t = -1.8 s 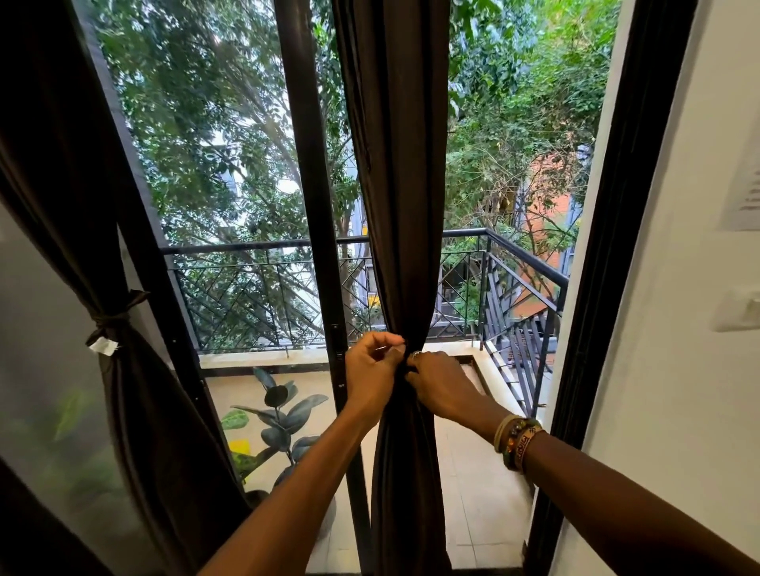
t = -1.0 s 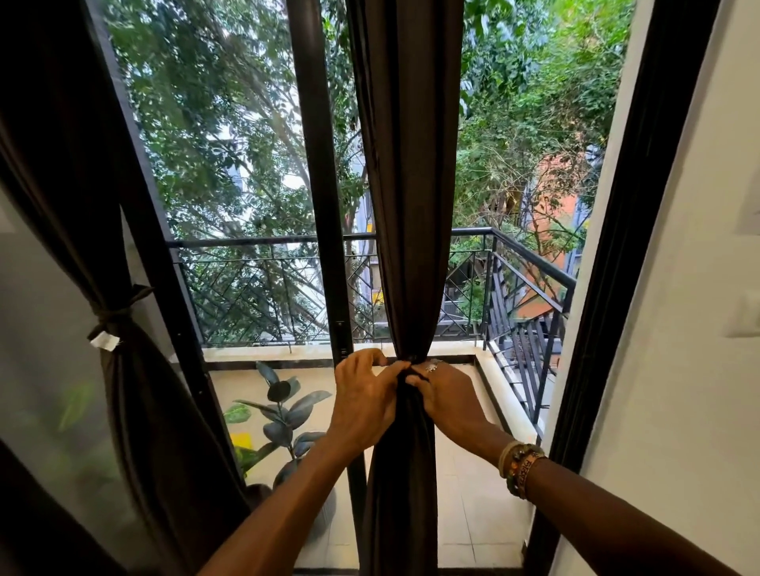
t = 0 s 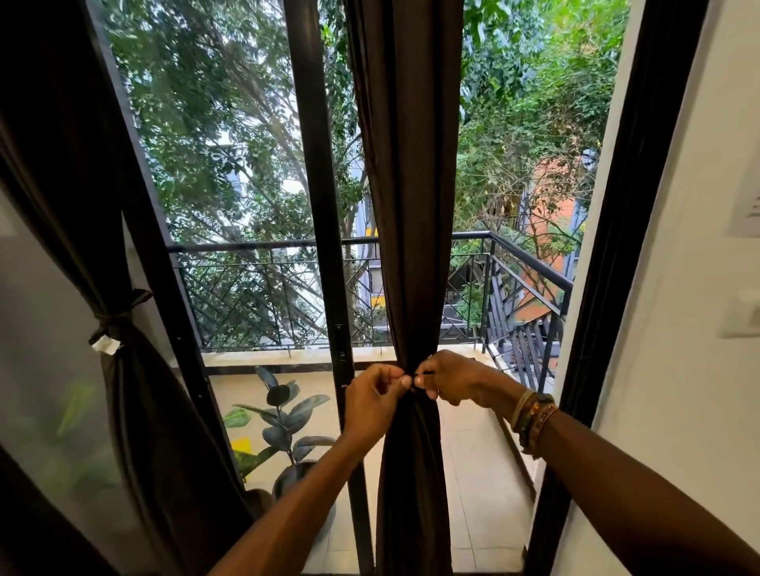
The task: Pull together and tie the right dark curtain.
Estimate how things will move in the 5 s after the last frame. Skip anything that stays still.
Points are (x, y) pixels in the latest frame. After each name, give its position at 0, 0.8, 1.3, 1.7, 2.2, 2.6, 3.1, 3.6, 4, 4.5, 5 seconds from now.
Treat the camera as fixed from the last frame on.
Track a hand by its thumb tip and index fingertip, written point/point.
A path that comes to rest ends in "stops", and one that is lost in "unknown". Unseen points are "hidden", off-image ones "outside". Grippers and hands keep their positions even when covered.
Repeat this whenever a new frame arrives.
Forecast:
dark brown curtain: (414, 276) (405, 275) (405, 277) (395, 277) (392, 280) (389, 279) (389, 266) (388, 255) (377, 237) (382, 251) (401, 195)
left hand: (411, 382)/(404, 378) (381, 368)/(384, 367) (368, 381)/(373, 378) (419, 414)/(381, 382) (415, 426)/(390, 408) (406, 349)/(406, 343) (425, 327)/(403, 320) (427, 334)/(405, 321) (423, 325)/(408, 329) (415, 351)/(396, 338) (462, 321)/(449, 262)
right hand: (418, 378)/(420, 391) (417, 353)/(415, 358) (427, 369)/(424, 375) (382, 329)/(379, 306) (376, 318)/(379, 305) (389, 371)/(380, 356) (373, 401)/(372, 386) (372, 406)/(376, 381) (367, 406)/(370, 391) (376, 421)/(399, 393) (472, 366)/(472, 314)

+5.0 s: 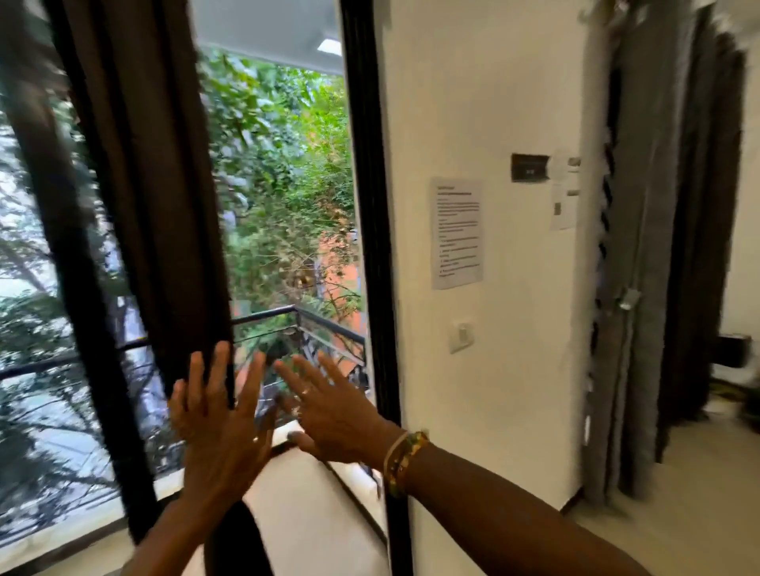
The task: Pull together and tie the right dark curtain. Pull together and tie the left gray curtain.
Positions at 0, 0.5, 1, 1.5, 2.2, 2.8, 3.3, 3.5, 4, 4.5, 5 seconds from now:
left hand: (276, 403)/(253, 355) (432, 357)/(411, 315) (477, 315)/(474, 280) (386, 329)/(375, 294) (416, 340)/(403, 297) (514, 291)/(495, 248) (562, 258)/(548, 222) (590, 260)/(581, 228) (673, 244)/(657, 215) (691, 239)/(672, 215) (686, 222)/(674, 199)
right hand: (295, 439)/(284, 392) (451, 356)/(455, 302) (486, 326)/(496, 281) (398, 341)/(401, 295) (434, 347)/(441, 298) (517, 292)/(543, 253) (558, 266)/(594, 234) (586, 267)/(619, 238) (669, 247)/(696, 219) (691, 242)/(709, 220) (690, 226)/(704, 207)

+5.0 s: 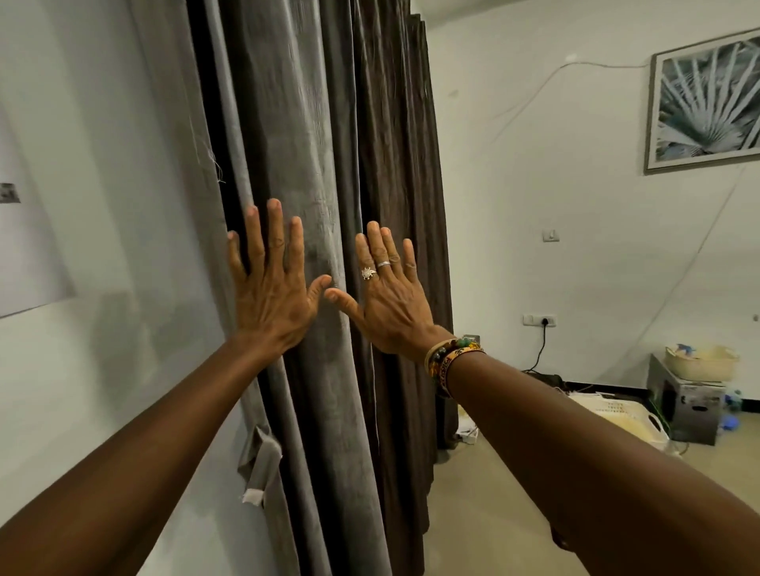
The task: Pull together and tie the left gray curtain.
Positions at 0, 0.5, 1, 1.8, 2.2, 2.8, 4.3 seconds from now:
gray curtain: (315, 255) (315, 255) (293, 212) (307, 167) (295, 181) (277, 185) (283, 152)
left hand: (331, 274)/(291, 213) (262, 220)/(229, 173) (253, 196)/(229, 175) (274, 177)/(248, 166) (231, 177)/(229, 184) (242, 194)/(220, 175) (269, 17)/(272, 41)
right hand: (331, 290)/(361, 233) (343, 224)/(351, 199) (313, 180)/(318, 167) (250, 128)/(233, 116) (315, 132)/(350, 154) (325, 167)/(316, 162) (277, 23)/outside

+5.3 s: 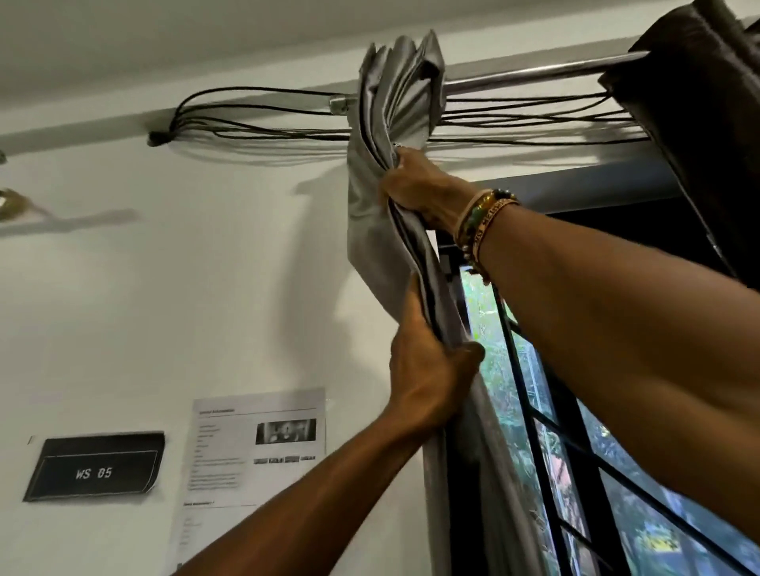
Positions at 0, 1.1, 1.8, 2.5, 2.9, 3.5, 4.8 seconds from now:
gray curtain: (469, 451) outside outside outside outside outside outside
left hand: (485, 347)/(424, 276) outside outside outside unknown
right hand: (376, 188)/(365, 184) outside outside outside outside unknown

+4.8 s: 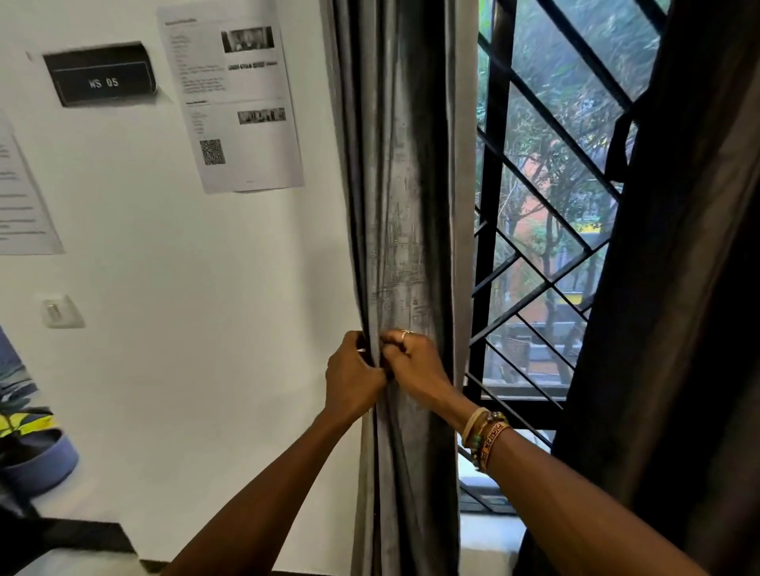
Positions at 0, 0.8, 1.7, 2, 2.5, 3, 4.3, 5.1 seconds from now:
gray curtain: (410, 279) (388, 280) (394, 285) (394, 285) (392, 285) (395, 285) (403, 287) (382, 286)
left hand: (392, 359)/(375, 340) (398, 351)/(387, 343) (384, 361)/(366, 337) (377, 371)/(369, 351) (372, 355)/(360, 342) (382, 367)/(350, 368) (414, 357)/(406, 365) (411, 375)/(415, 375)
right hand: (386, 346)/(369, 341) (382, 337)/(375, 328) (405, 359)/(397, 356) (410, 332)/(398, 345) (412, 344)/(399, 360) (405, 348)/(404, 351) (427, 349)/(426, 343) (389, 340)/(383, 370)

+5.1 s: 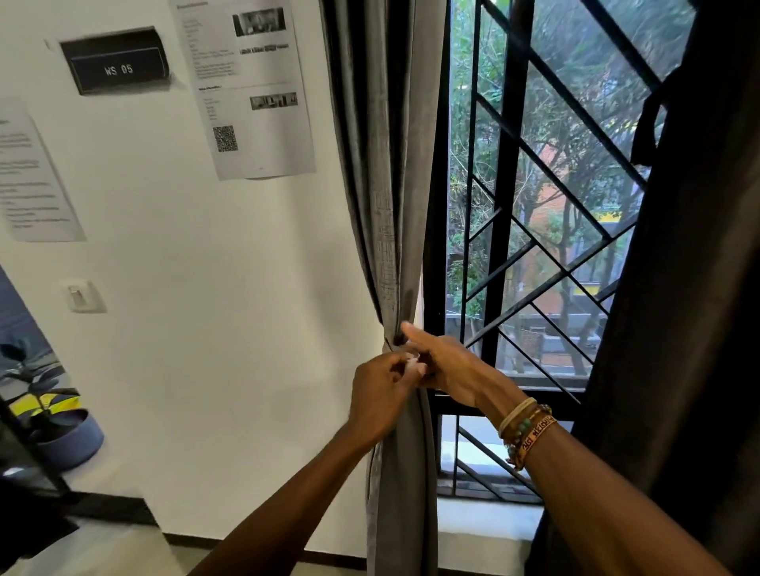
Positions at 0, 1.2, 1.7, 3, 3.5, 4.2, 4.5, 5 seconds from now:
gray curtain: (394, 273) (386, 269) (396, 268) (406, 266) (419, 266) (421, 268) (396, 264) (397, 260)
left hand: (422, 362)/(426, 361) (391, 340)/(395, 331) (399, 369)/(396, 344) (409, 351)/(414, 342) (424, 370)/(420, 352) (408, 363)/(397, 388) (418, 383)/(401, 366) (423, 368)/(414, 379)
right hand: (401, 326)/(394, 357) (402, 365)/(395, 360) (409, 345)/(393, 350) (423, 359)/(413, 342) (434, 347)/(435, 360) (461, 325)/(468, 315) (408, 308)/(418, 301) (392, 306)/(410, 316)

